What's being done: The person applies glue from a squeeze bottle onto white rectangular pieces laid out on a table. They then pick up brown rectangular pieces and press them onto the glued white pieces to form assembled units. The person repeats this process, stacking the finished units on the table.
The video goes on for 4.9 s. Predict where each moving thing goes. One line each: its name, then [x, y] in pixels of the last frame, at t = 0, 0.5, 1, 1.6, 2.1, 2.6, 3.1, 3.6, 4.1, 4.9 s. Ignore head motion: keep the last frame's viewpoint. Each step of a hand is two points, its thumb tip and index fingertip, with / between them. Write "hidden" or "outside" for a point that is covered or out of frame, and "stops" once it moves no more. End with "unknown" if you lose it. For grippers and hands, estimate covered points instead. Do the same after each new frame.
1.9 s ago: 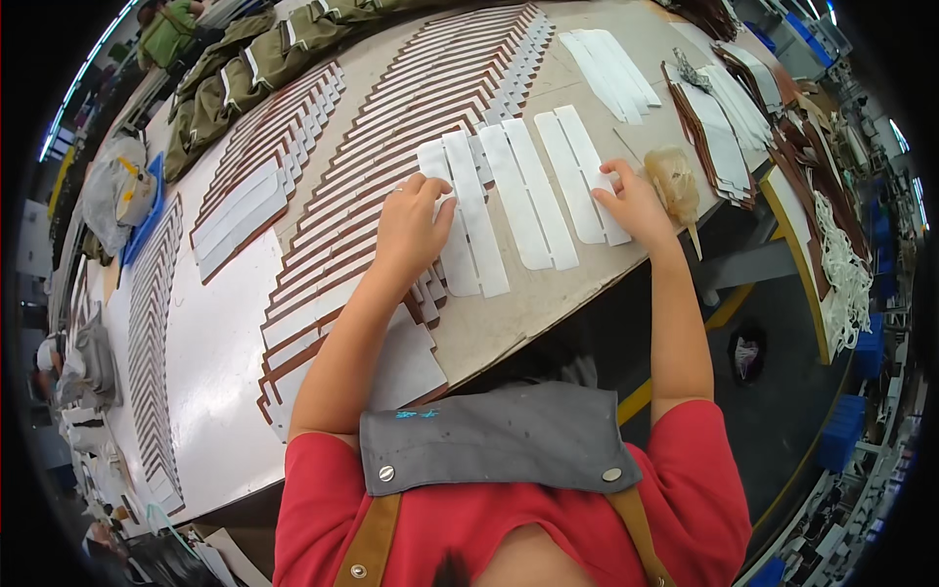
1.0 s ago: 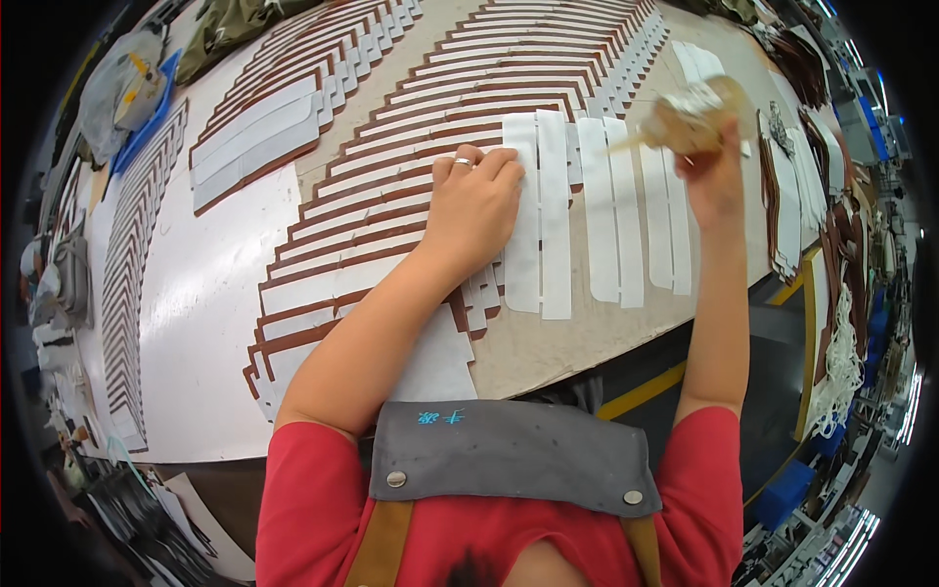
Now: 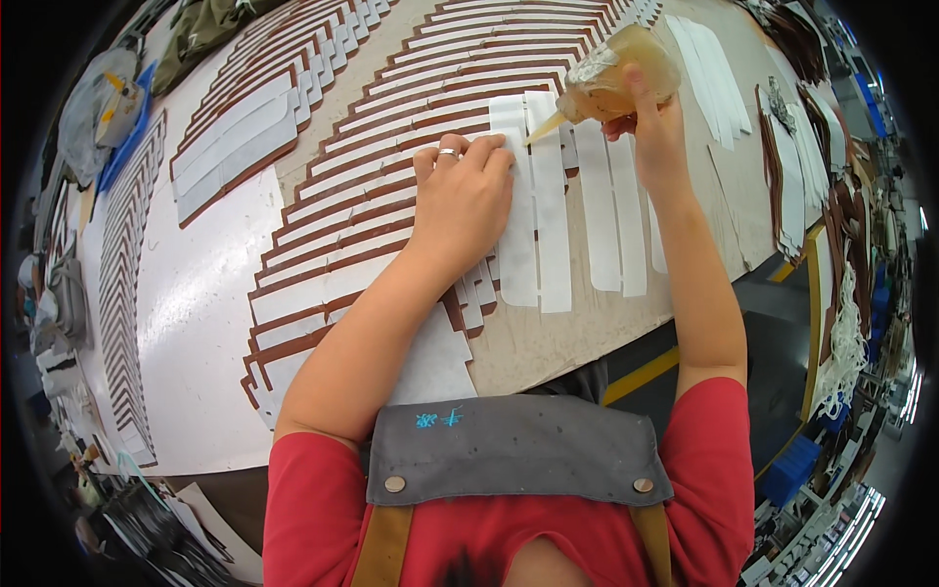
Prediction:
glue squeeze bottle: [616, 79] [622, 192] [650, 68] [628, 85] [635, 220] [681, 243] [634, 61] [651, 78] [662, 170] [693, 82]
left hand: [501, 178]/[506, 162] [499, 176]/[506, 159] [499, 176]/[506, 159] [499, 176]/[506, 159] [497, 174]/[505, 158] [498, 173]/[503, 159] [501, 176]/[506, 161] [497, 176]/[504, 162] [496, 175]/[501, 161] [517, 193]/[515, 167]
right hand: [633, 66]/[612, 71] [635, 188]/[623, 175] [671, 62]/[648, 58] [643, 71]/[626, 75] [642, 234]/[636, 184] [664, 300]/[700, 190] [630, 60]/[628, 49] [657, 70]/[646, 70] [672, 163]/[660, 151] [703, 70]/[685, 68]

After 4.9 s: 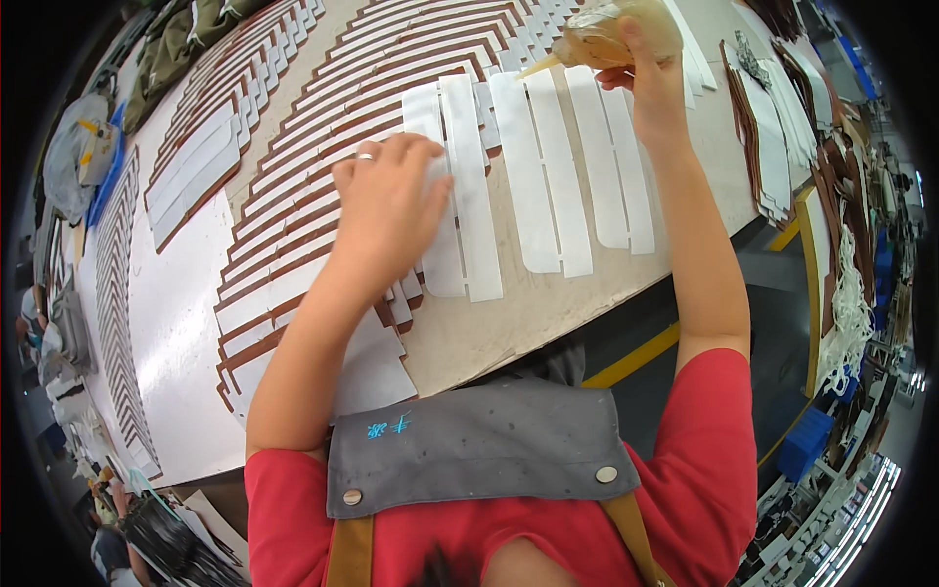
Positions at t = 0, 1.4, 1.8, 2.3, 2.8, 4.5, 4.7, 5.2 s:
glue squeeze bottle: [616, 32] [639, 172] [618, 61] [621, 31] [623, 62] [630, 33] [637, 42] [663, 113]
right hand: [628, 18]/[615, 22] [666, 157]/[641, 144] [632, 60]/[619, 56] [627, 13]/[617, 18] [634, 50]/[624, 51] [627, 22]/[624, 25] [638, 27]/[634, 30] [673, 101]/[661, 104]

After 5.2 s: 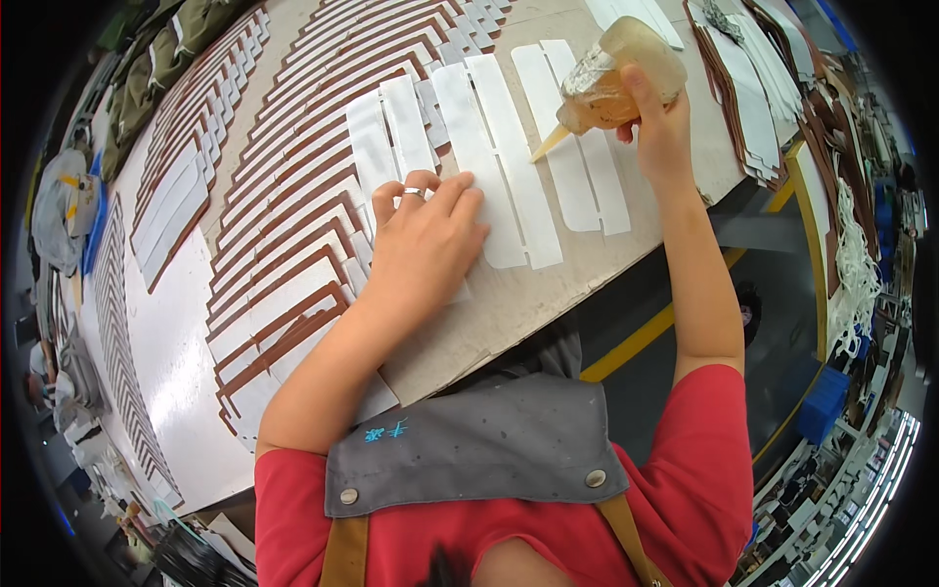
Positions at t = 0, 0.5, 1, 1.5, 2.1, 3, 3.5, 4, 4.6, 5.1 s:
glue squeeze bottle: [619, 79] [643, 168] [642, 10] [627, 14] [667, 105] [628, 4] [636, 22] [681, 133] [733, 193] [639, 16]
left hand: [474, 228]/[472, 200] [472, 225]/[470, 197] [508, 214]/[504, 191] [547, 232]/[552, 198] [545, 224]/[550, 195] stops
right hand: [626, 64]/[618, 71] [664, 157]/[644, 136] outside/[638, 3] [631, 2]/[624, 7] [674, 98]/[662, 90] outside [635, 6]/[632, 14] [686, 143]/[677, 111] [720, 231]/[759, 154] [630, 2]/[633, 4]

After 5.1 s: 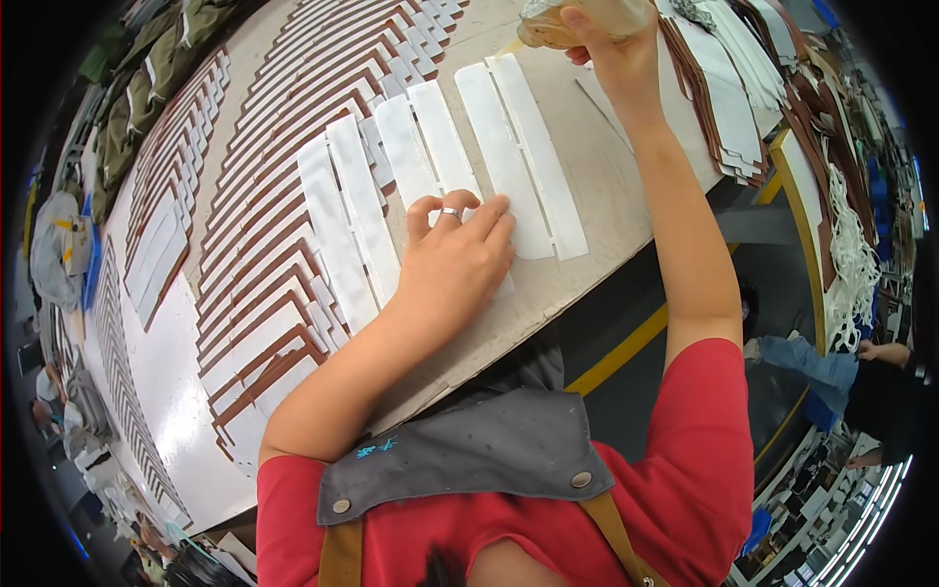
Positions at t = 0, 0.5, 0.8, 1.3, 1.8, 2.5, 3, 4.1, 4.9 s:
glue squeeze bottle: [580, 18] [604, 20] [631, 59] [666, 147] [812, 112] [645, 171] stops
white slotted strip: [352, 229] [352, 229] [352, 229] [352, 229] [352, 229] [365, 230] [211, 273] [286, 413] [290, 413]
left hand: [497, 250]/[498, 222] [499, 254]/[504, 222] [500, 252]/[499, 225] [498, 246]/[502, 219] [484, 227]/[475, 194] [370, 317]/[370, 317] [203, 333]/[196, 332] [269, 455]/[256, 446] [274, 454]/[256, 431]
right hand: [570, 3]/[577, 3] [601, 4]/[600, 10] [635, 51]/[632, 53] [681, 151]/[677, 131] [862, 139]/[805, 82] [623, 154]/[642, 105] [401, 207]/[420, 147] [371, 387]/[348, 376] [380, 382]/[350, 370]

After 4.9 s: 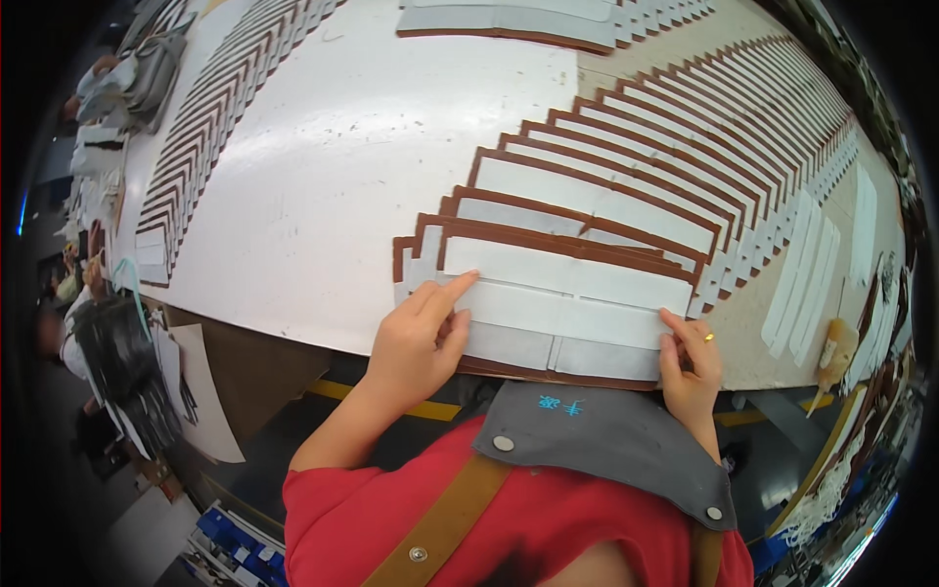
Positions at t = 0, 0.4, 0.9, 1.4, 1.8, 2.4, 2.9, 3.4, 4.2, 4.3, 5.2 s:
white slotted strip: [566, 296] [567, 295] [563, 292] [558, 291] [568, 291] [566, 294] [571, 295] [559, 293] [523, 163] [514, 108] [486, 8]
brown-edged rectangular panel: [559, 308] [559, 308] [559, 308] [559, 308] [559, 308] [559, 308] [564, 311] [555, 305] [515, 179] [509, 124] [482, 22]
left hand: [460, 315]/[475, 275] [458, 313]/[473, 271] [451, 310]/[463, 269] [445, 306]/[455, 272] [528, 311]/[536, 304] [529, 309]/[551, 290] [530, 310]/[560, 287] [400, 261]/[397, 220] [374, 155]/[362, 123] [374, 103]/[361, 75] [393, 10]/outside
right hand: [665, 339]/[663, 312] [665, 338]/[662, 312] [656, 337]/[662, 299] [668, 331]/[669, 296] [617, 279]/[622, 260] [600, 276]/[600, 266] [600, 267]/[605, 257] [608, 263]/[613, 257] [662, 174]/[658, 150] [655, 115]/[652, 93] [594, 13]/[594, 0]

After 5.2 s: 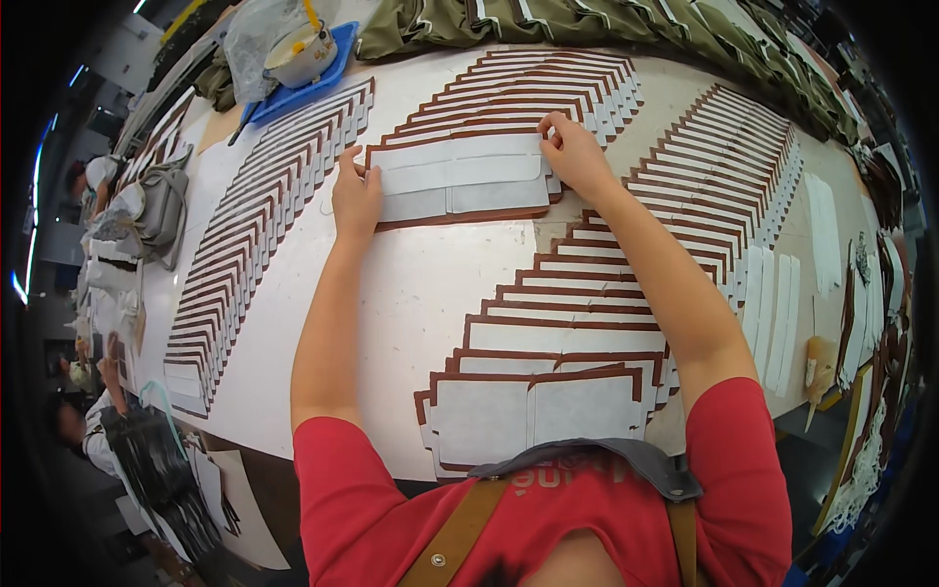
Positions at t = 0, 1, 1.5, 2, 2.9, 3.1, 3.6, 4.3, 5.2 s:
white slotted strip: [760, 311] [740, 324] [808, 255] [603, 364] [539, 403] stops
left hand: [376, 170]/[360, 150] [515, 322]/[548, 316] [577, 397]/[590, 373] [509, 382]/[511, 364] [457, 431]/[457, 407] [457, 430]/[456, 404] [461, 428]/[459, 400] [454, 426]/[452, 397] [517, 426]/[524, 416]
right hand: [544, 143]/[541, 130] [744, 259]/[744, 257] [819, 271]/[814, 256] [712, 348]/[709, 316] [618, 423]/[622, 400] [617, 422]/[616, 402] [618, 423]/[618, 400] [618, 421]/[618, 390] [556, 382]/[555, 377]

